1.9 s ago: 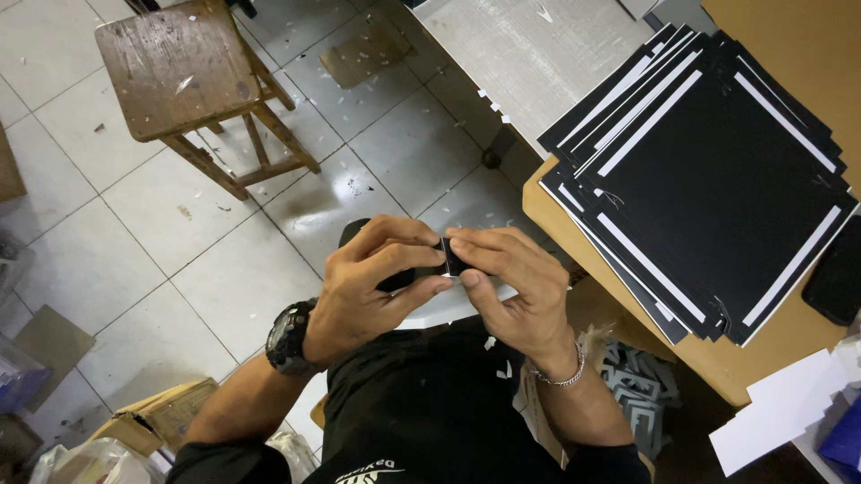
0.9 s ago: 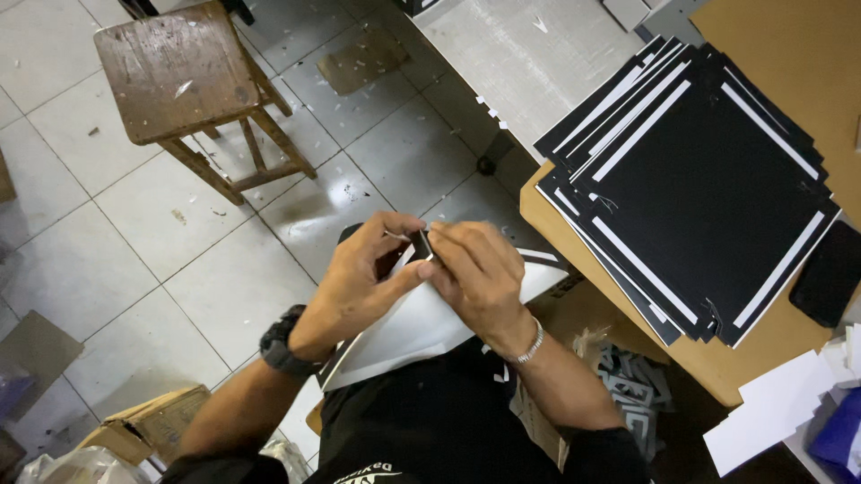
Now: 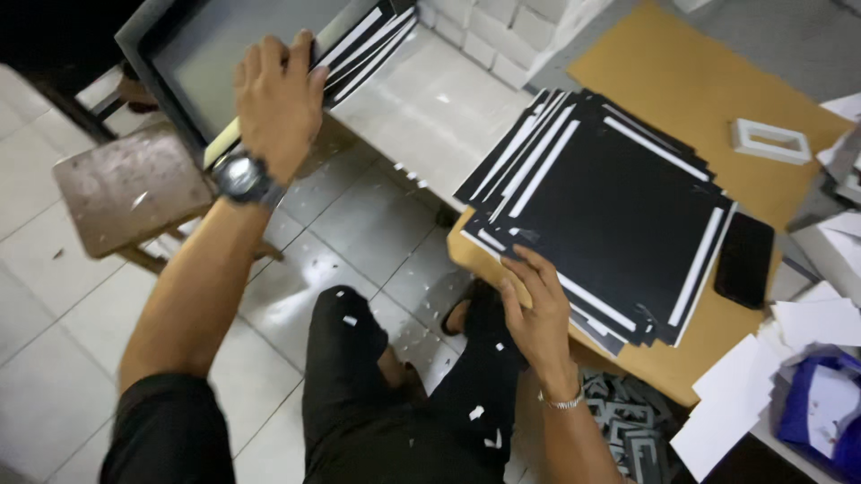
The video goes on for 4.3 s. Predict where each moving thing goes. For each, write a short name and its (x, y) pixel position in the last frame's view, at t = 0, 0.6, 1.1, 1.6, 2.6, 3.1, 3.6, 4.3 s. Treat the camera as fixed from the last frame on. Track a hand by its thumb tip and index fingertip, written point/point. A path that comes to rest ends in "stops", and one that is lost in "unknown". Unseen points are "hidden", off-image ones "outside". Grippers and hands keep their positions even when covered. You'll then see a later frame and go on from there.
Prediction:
folded black cardboard tray with white underside: (229, 60) (307, 23) (459, 59) stops
black cardboard sheet with white tape strips: (619, 222) (619, 222) (619, 222) (592, 220) (606, 200) stops
left hand: (326, 69)/(303, 35) (366, 64)/(356, 36) (516, 220)/(520, 170) (525, 288)/(533, 260) (550, 229)/(575, 221) (542, 234)/(568, 221) (542, 239)/(567, 216) (548, 254)/(562, 237)
right hand: (507, 278)/(504, 261) (575, 296)/(580, 280) (536, 288)/(557, 261) (546, 311)/(560, 281) (587, 265)/(619, 227) (544, 279)/(554, 250) (616, 322)/(615, 297) (571, 267)/(577, 254)

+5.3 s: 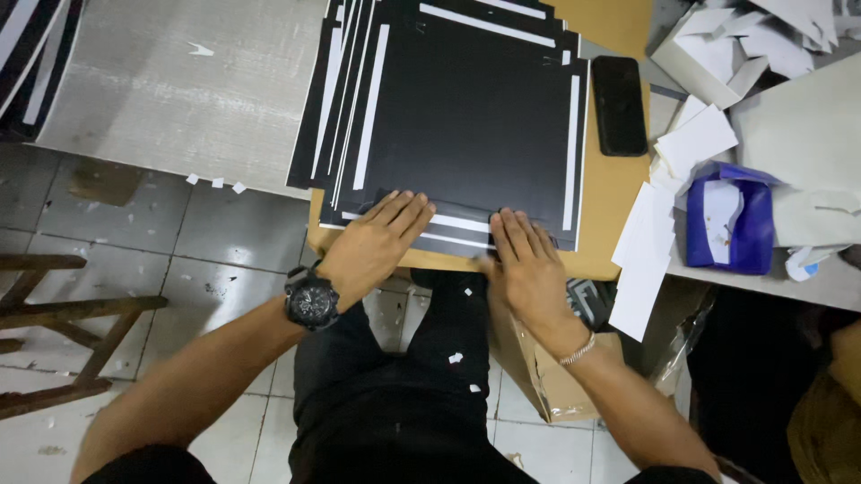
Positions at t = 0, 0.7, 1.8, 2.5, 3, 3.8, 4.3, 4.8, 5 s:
black cardboard sheet with white tape strips: (467, 121) (467, 120) (469, 121) (470, 123) (471, 123) (493, 176) (467, 164) (462, 150) (466, 141)
left hand: (407, 232)/(434, 210) (414, 239)/(427, 206) (426, 180)/(426, 184) (405, 229)/(426, 201) (427, 232)/(429, 198) (410, 177)/(416, 175) (397, 255)/(403, 218) (392, 214)/(377, 211) (390, 190)/(399, 159)
right hand: (481, 258)/(492, 218) (519, 257)/(533, 216) (500, 201)/(503, 189) (397, 248)/(427, 190) (526, 247)/(538, 213) (643, 164)/(655, 144) (512, 267)/(488, 241) (515, 246)/(519, 238) (509, 231)/(517, 209)

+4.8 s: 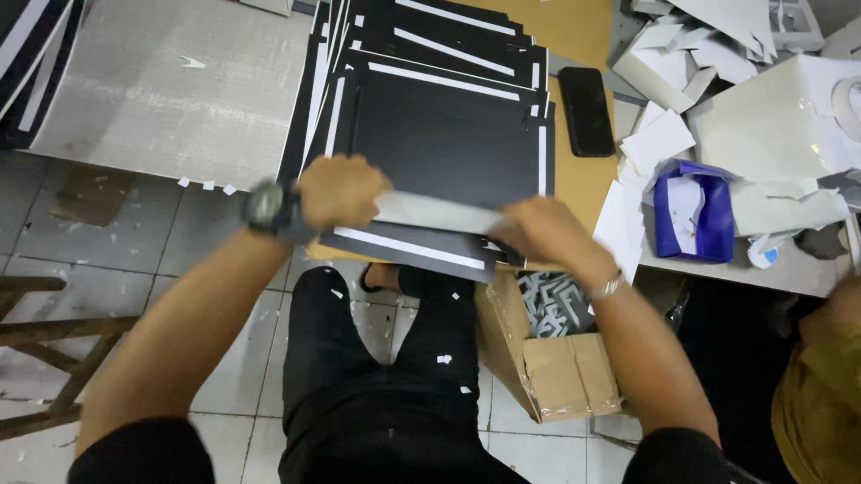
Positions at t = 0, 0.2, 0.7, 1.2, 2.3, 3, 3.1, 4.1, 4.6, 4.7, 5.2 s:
left hand: (381, 210)/(367, 208) (380, 188)/(388, 161) (404, 187)/(416, 155) (404, 195)/(412, 155) (392, 199)/(408, 175) (399, 208)/(409, 197) (400, 213)/(410, 203) (402, 261)/(409, 210) (410, 254)/(412, 215) stops
right hand: (499, 237)/(503, 231) (493, 223)/(500, 203) (398, 254)/(407, 191) (502, 248)/(504, 208) (441, 211)/(443, 194) (493, 214)/(491, 209) (490, 215)/(492, 212) (384, 260)/(411, 199) (519, 248)/(508, 220) (519, 241)/(512, 222) (454, 221)/(472, 203)

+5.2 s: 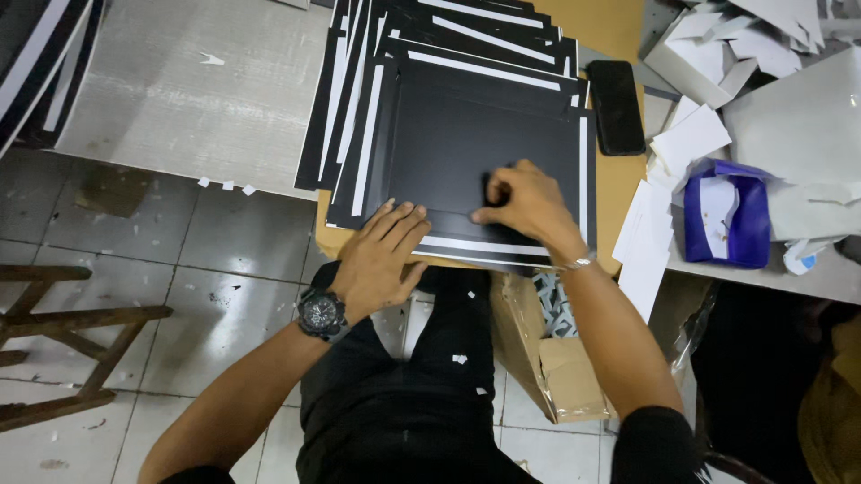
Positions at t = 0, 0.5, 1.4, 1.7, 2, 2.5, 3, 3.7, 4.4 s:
black cardboard sheet with white tape strips: (478, 155) (475, 150) (466, 133) (470, 131) (470, 136) (473, 131) (482, 144) (471, 156) (466, 182)
left hand: (430, 262)/(431, 222) (418, 237)/(421, 214) (409, 191)/(422, 183) (389, 209)/(412, 180) (396, 219)/(423, 189) (391, 221)/(419, 193) (396, 191)/(380, 175) (358, 207)/(345, 202) (389, 96)/(354, 46)
right hand: (475, 220)/(493, 202) (445, 228)/(452, 206) (487, 203)/(476, 188) (522, 233)/(522, 195) (526, 214)/(535, 196) (507, 223)/(509, 190) (574, 228)/(579, 219) (556, 256)/(559, 254) (499, 317)/(560, 259)

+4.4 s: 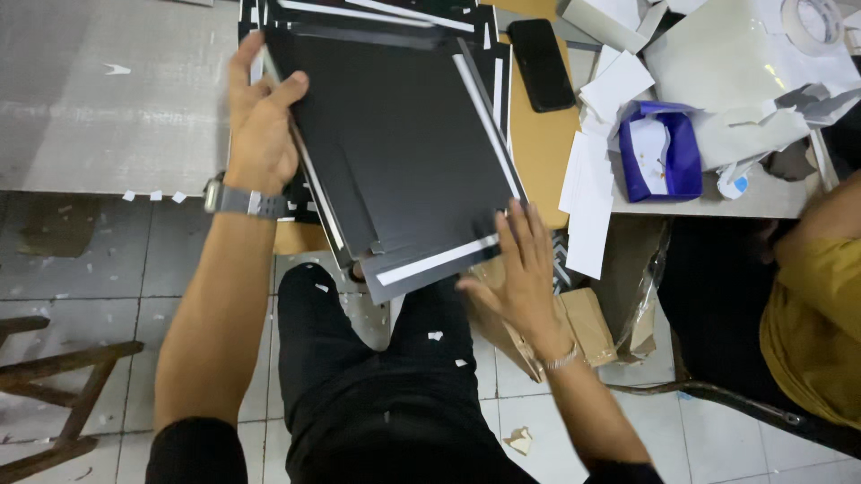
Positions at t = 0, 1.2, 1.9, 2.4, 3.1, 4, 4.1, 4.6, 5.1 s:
black cardboard sheet with white tape strips: (397, 155) (402, 105) (402, 99) (414, 116) (414, 109) (409, 121) stops
left hand: (304, 80)/(260, 35) (366, 177)/(380, 122) (375, 158)/(376, 122) (382, 204)/(384, 169) (372, 191)/(379, 163) (363, 219)/(380, 201) (362, 226)/(382, 201) (364, 226)/(379, 191) (371, 223)/(387, 191)
right hand: (454, 282)/(499, 214) (446, 185)/(474, 158) (384, 225)/(384, 176) (448, 204)/(457, 172) (415, 195)/(420, 181) (438, 215)/(433, 203) (425, 238)/(431, 203) (392, 250)/(398, 193) (480, 223)/(476, 190)

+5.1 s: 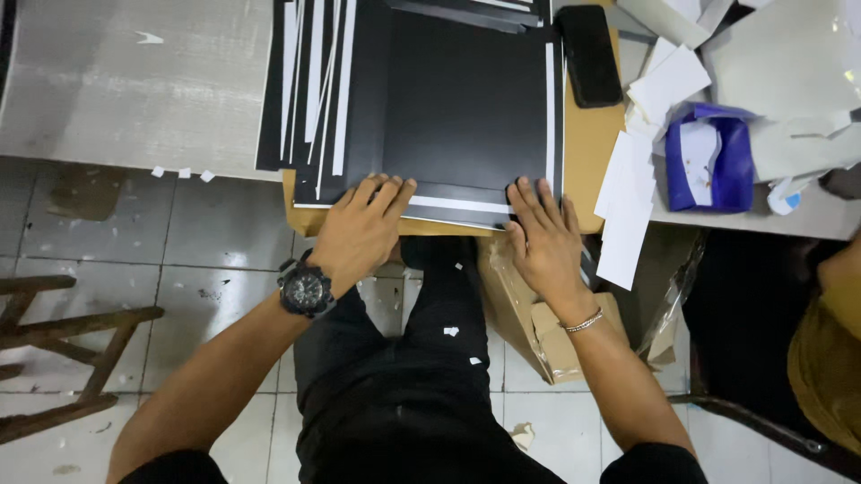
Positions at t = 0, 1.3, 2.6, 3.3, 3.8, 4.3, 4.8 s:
black cardboard sheet with white tape strips: (451, 108) (458, 103) (454, 95) (456, 103) (458, 100) (436, 92) (446, 102)
left hand: (397, 214)/(417, 182) (418, 205)/(413, 187) (404, 168)/(412, 169) (389, 209)/(418, 181) (397, 227)/(416, 181) (456, 161)/(465, 157) (256, 114)/outside
right hand: (510, 222)/(509, 187) (516, 178)/(529, 165) (492, 178)/(496, 171) (396, 239)/(415, 175) (512, 221)/(514, 185) (626, 170)/(652, 136) (554, 187)/(528, 182)

